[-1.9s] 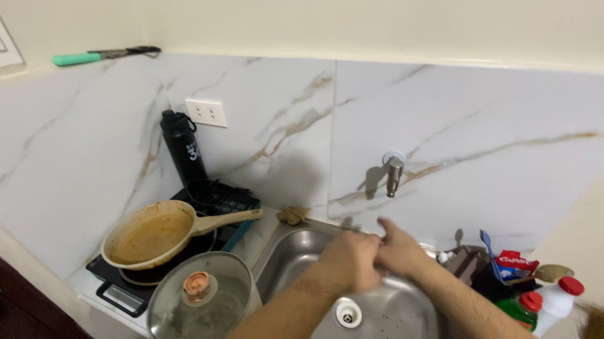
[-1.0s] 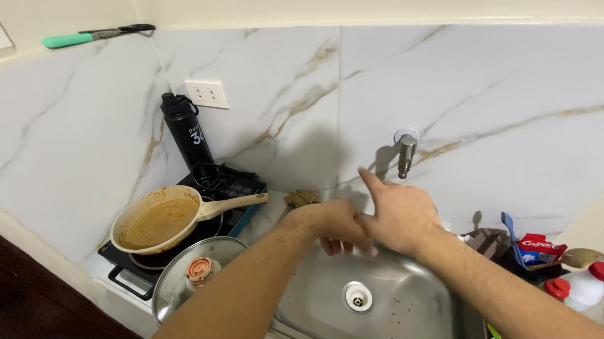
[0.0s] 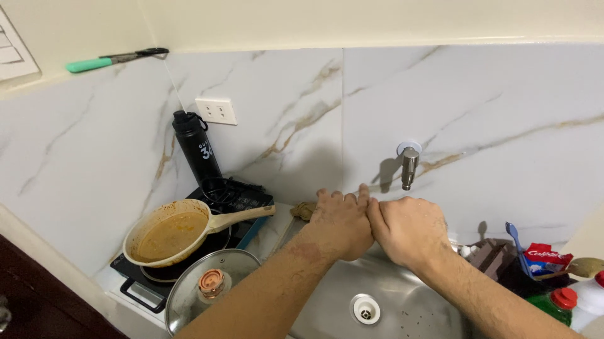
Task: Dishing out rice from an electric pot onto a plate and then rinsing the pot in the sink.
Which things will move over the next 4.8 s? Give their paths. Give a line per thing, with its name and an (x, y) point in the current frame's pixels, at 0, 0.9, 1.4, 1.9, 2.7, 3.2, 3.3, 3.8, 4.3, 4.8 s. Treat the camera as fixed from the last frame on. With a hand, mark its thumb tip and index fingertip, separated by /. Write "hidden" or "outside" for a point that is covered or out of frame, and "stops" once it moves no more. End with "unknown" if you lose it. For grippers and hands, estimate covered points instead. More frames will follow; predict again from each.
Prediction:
left hand: (364, 228)/(358, 188) (376, 215)/(372, 211) (333, 213)/(329, 209) (267, 213)/(241, 165) unknown
right hand: (370, 204)/(387, 234) (378, 191)/(375, 200) (382, 199)/(379, 171) (314, 211)/(319, 172) outside unknown

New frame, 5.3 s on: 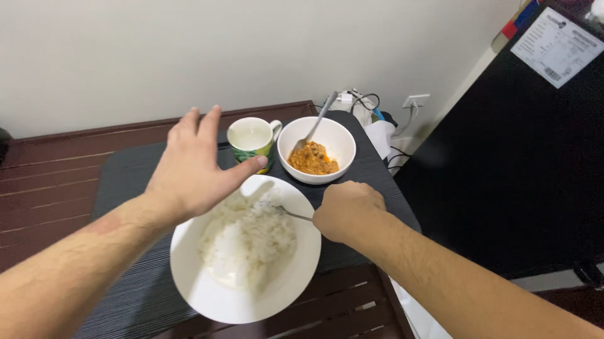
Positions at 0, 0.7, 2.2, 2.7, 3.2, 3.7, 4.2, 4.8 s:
green and yellow patterned mug: (252, 144) (252, 144) (258, 145) (236, 146) (178, 156) (139, 168) stops
white plate of rice with spoon: (245, 250) (243, 252) (244, 251) (241, 251) (222, 247) (213, 240) stops
left hand: (261, 163)/(209, 106) (234, 126)/(201, 119) (276, 154)/(233, 113) (253, 152)/(217, 123) (197, 161)/(152, 132) (159, 170)/(110, 148) (161, 173)/(110, 150) (157, 167)/(102, 141)
right hand: (331, 221)/(342, 222) (326, 216)/(327, 223) (312, 218)/(308, 219) (309, 217)/(306, 218) (291, 216)/(285, 215) (281, 208)/(278, 206) (279, 203)/(276, 202) (291, 200)/(286, 207)

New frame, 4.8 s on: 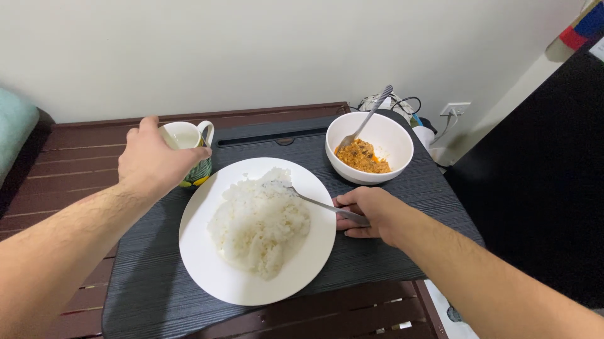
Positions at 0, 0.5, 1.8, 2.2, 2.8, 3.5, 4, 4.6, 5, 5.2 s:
left hand: (206, 154)/(155, 124) (207, 155)/(155, 123) (212, 154)/(151, 131) (245, 165)/(193, 105) (135, 161)/(144, 77) (89, 135)/(122, 30) (107, 131)/outside (91, 132)/outside (97, 133)/outside (102, 133)/outside
right hand: (341, 200)/(334, 207) (339, 189)/(333, 196) (376, 199)/(384, 205) (451, 200)/(453, 172) (562, 160)/(510, 94) outside/(552, 25) outside outside outside outside

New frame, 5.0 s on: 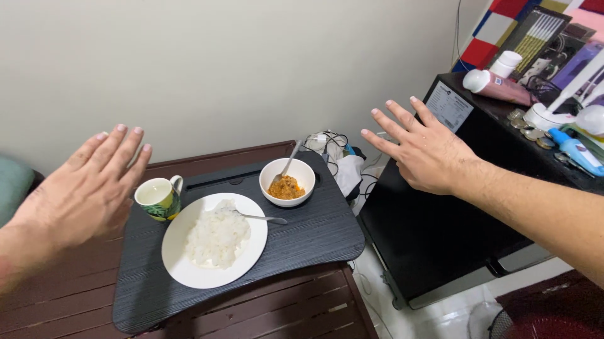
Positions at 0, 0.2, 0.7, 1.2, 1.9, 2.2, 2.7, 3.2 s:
left hand: (129, 199)/(145, 142) (131, 199)/(149, 143) (137, 199)/(153, 144) (160, 192)/(179, 142) (166, 181)/(185, 137) (163, 181)/(183, 139) (166, 183)/(185, 141) (170, 184)/(188, 141)
right hand: (403, 165)/(360, 129) (411, 171)/(369, 135) (414, 170)/(373, 135) (401, 169)/(361, 136) (395, 172)/(355, 138) (392, 173)/(354, 139) stops

